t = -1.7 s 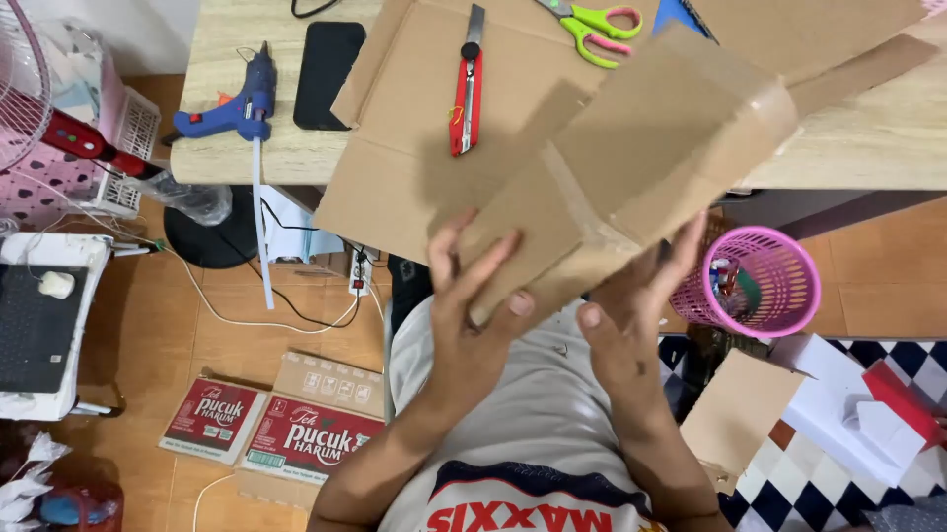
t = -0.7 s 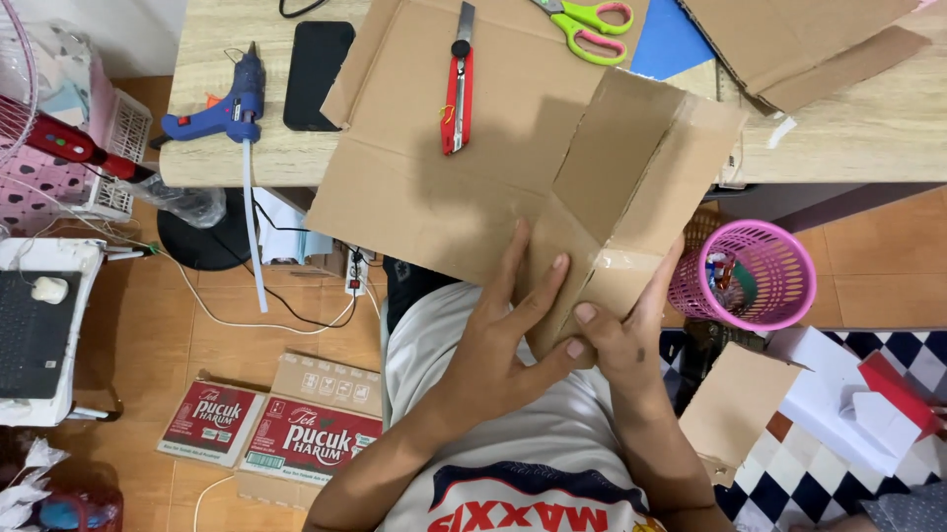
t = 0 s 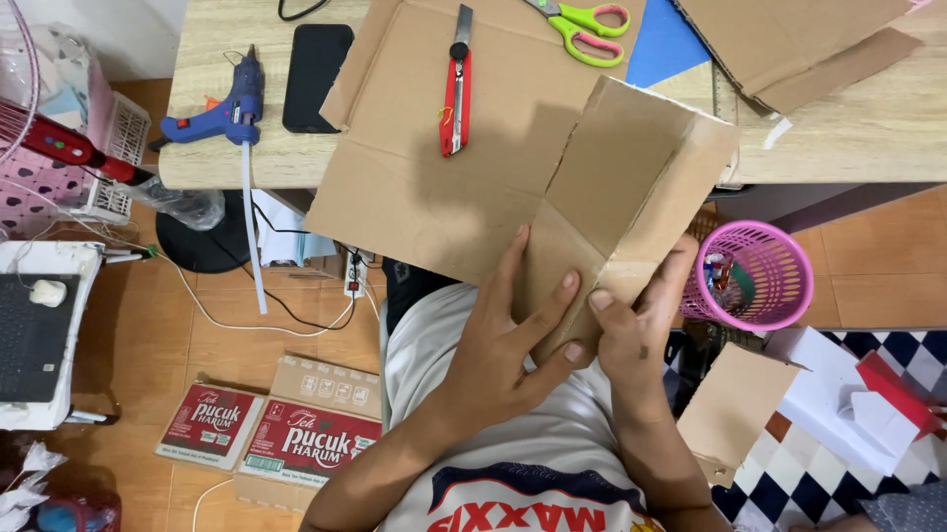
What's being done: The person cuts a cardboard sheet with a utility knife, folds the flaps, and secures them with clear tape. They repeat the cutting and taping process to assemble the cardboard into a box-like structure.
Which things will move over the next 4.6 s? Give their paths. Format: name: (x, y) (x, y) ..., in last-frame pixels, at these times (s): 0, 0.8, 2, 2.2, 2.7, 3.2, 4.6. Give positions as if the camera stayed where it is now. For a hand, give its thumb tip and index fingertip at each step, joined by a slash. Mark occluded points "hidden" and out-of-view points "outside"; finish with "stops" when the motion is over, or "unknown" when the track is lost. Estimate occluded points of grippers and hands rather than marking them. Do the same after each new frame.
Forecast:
folded cardboard box sleeve: (618, 214) (605, 217) (592, 199) (591, 197) (554, 197) (485, 242) (442, 242)
left hand: (577, 345)/(577, 278) (603, 391)/(568, 262) (584, 346)/(559, 257) (557, 310)/(561, 248) (561, 294)/(558, 235) (492, 287)/(457, 209) (463, 295)/(419, 214)
right hand: (597, 289)/(649, 231) (586, 287)/(630, 212) (564, 323)/(659, 214) (571, 329)/(604, 247) (574, 301)/(582, 237) (544, 331)/(558, 242) (556, 340)/(564, 305)

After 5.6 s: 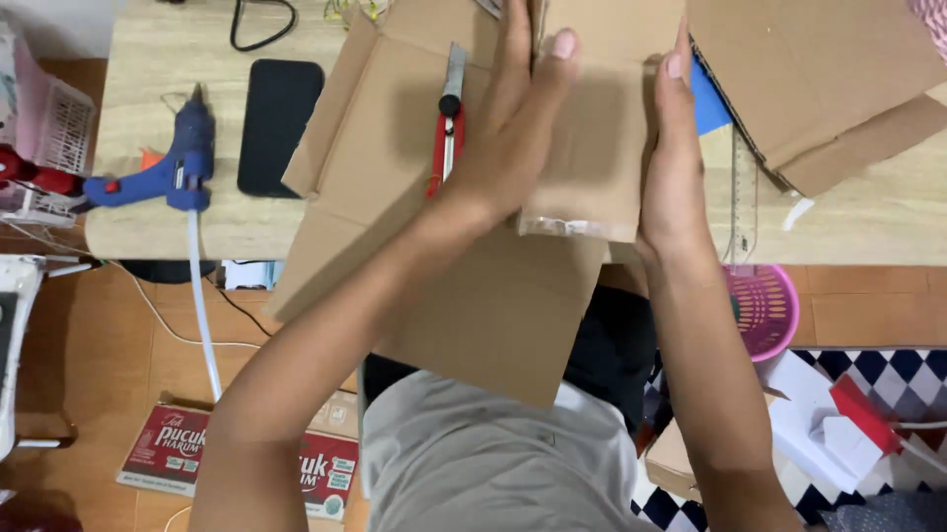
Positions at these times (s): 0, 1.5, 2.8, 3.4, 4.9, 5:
folded cardboard box sleeve: (599, 103) outside stops
green and pink scissors: (566, 60) (566, 60) outside outside hidden outside
red utility knife: (448, 121) (448, 121) (442, 143) (437, 129) (426, 100) (426, 100)
cardboard sheet with red and white print: (814, 81) (814, 81) (814, 81) (814, 81) (674, 53) (666, 99)
left hand: (563, 33)/outside (427, 105)/(416, 131) (463, 148)/(422, 86) (456, 148)/(416, 77) (446, 115)/(470, 102) (472, 117)/(475, 94)
right hand: (673, 56)/outside outside outside outside (830, 124)/(875, 34) (766, 183)/(822, 125)

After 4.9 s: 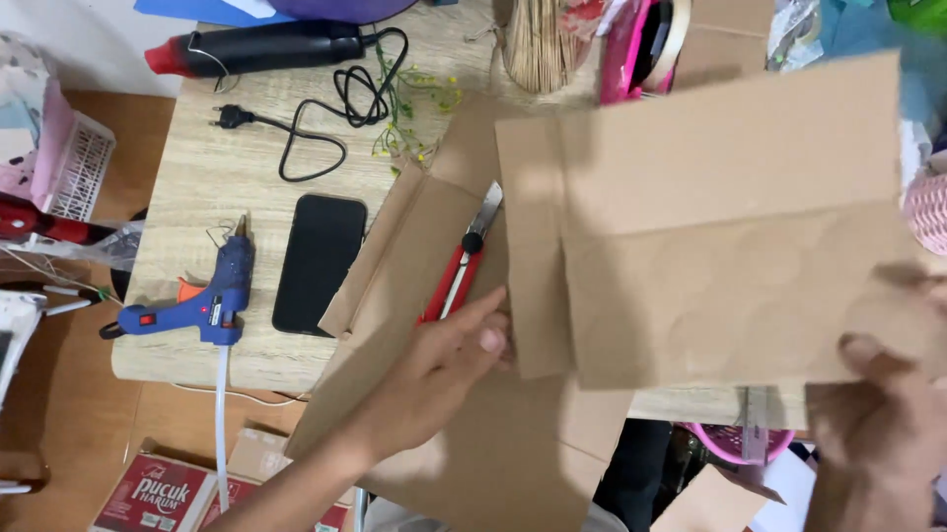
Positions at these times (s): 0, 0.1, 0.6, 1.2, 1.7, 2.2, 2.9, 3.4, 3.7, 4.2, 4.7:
cardboard sheet with red and white print: (703, 229) (692, 271) (627, 291) (626, 287) (626, 287) (626, 297) (654, 309) (641, 301) (638, 305) (648, 287) (647, 286)
left hand: (491, 330)/(508, 281) (514, 321)/(512, 268) (505, 316)/(519, 259) (504, 332)/(529, 237) (509, 317)/(531, 232) (532, 284)/(529, 232) (578, 347)/(580, 317) (561, 392)/(560, 360) (565, 405)/(560, 363) (558, 380)/(560, 352) (561, 364)/(542, 355)
right hand: (854, 345)/(901, 271) (790, 394)/(849, 355) (641, 380)/(670, 305) (540, 371)/(553, 258) (540, 376)/(547, 261) (541, 376)/(553, 261) (582, 293)/(571, 248) (565, 273)/(561, 233) (554, 240)/(555, 196) (563, 193)/(571, 172) (559, 194)/(568, 172)

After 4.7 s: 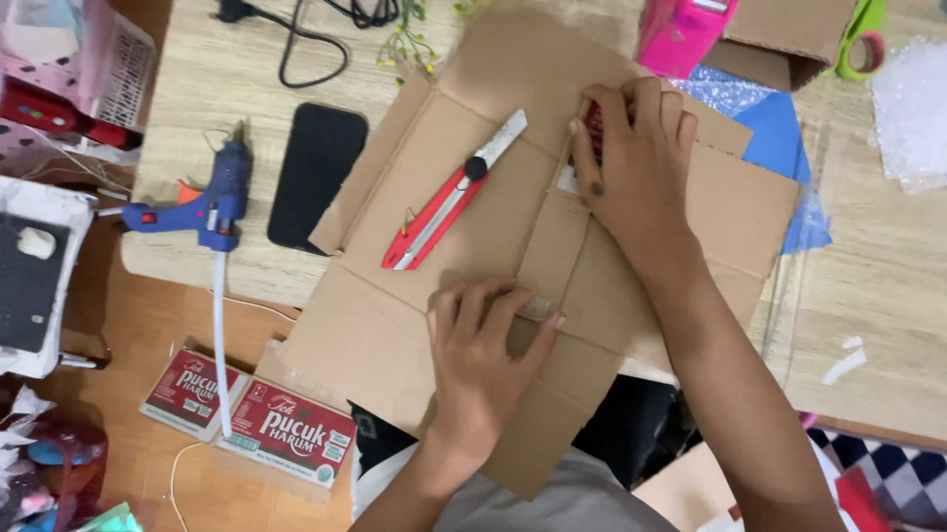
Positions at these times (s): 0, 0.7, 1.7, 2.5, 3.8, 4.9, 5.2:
red utility knife: (454, 195) (454, 195) (454, 195) (475, 183) (482, 174) stops
cardboard sheet with red and white print: (658, 236) (651, 237) (692, 265) (606, 208) (595, 212) stops
left hand: (550, 309)/(530, 297) (540, 306)/(524, 285) (537, 333)/(571, 319) (476, 198)/(476, 163) (571, 216)/(589, 166) stops
right hand: (578, 124)/(592, 99) (580, 122)/(591, 88) (891, 397)/outside (534, 337)/(526, 314) (624, 184)/(625, 202) (656, 183)/(655, 181) (652, 214)/(618, 185)

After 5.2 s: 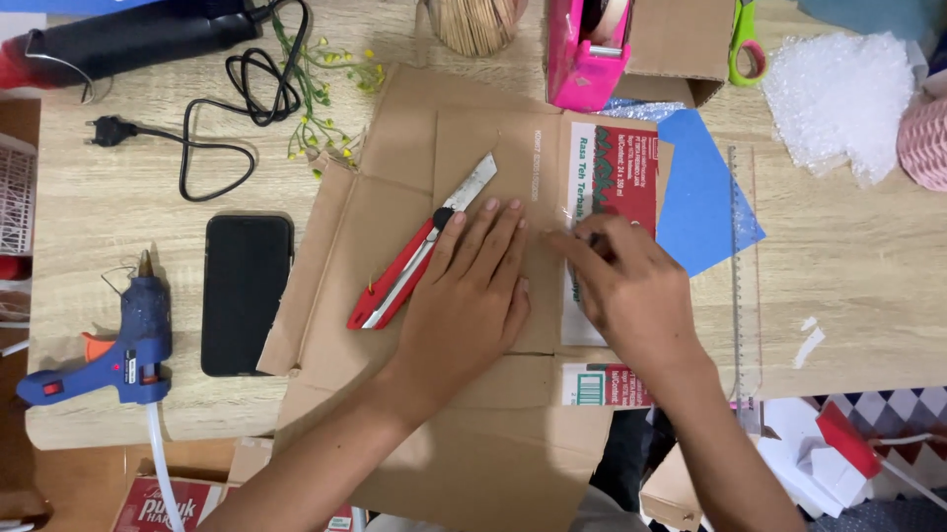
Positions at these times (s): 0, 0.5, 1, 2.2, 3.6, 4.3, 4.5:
right hand: (599, 256)/(559, 237) (568, 237)/(576, 243) (564, 263)/(573, 240) (585, 242)/(586, 245) (589, 232)/(591, 223) (592, 210)/(588, 201) (608, 228)/(601, 219)

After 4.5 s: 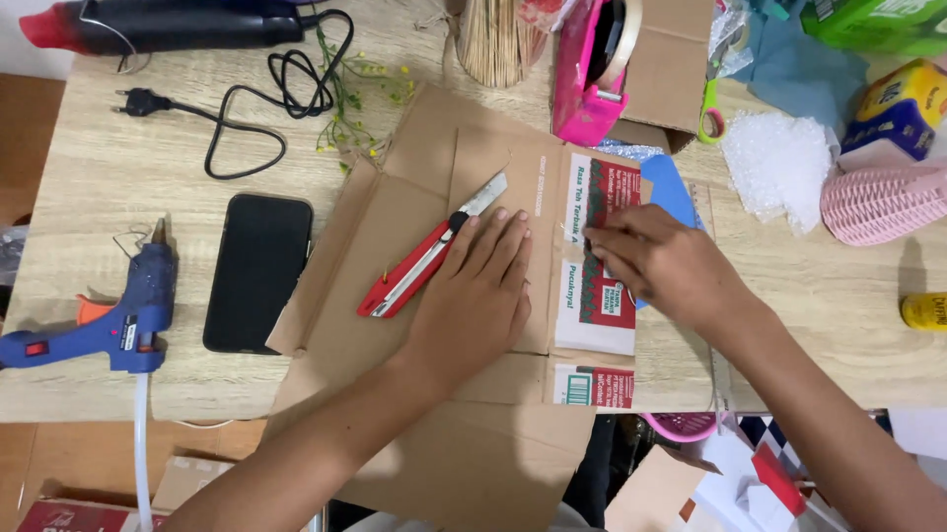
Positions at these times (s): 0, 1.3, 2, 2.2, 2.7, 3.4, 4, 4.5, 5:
red utility knife: (432, 248) (488, 308) (510, 310) (508, 310) (506, 306) (517, 297) (482, 312) stops
peeled strip of clear tape: (574, 241) (603, 235) (603, 233) (604, 232) (608, 230) hidden hidden hidden hidden
left hand: (524, 284)/(530, 237) (507, 308)/(549, 282) (534, 299)/(559, 285) (526, 307)/(565, 282) (523, 299)/(561, 278) (517, 306)/(553, 270) (503, 299)/(532, 275) (507, 298)/(530, 274) (511, 296)/(528, 275)
right hand: (601, 246)/(595, 238) (587, 282)/(584, 227) (587, 286)/(585, 223) (588, 285)/(587, 222) (590, 286)/(586, 221) (592, 270)/(580, 238) (579, 233)/(578, 231) (571, 234)/(580, 237) (559, 247)/(559, 235)

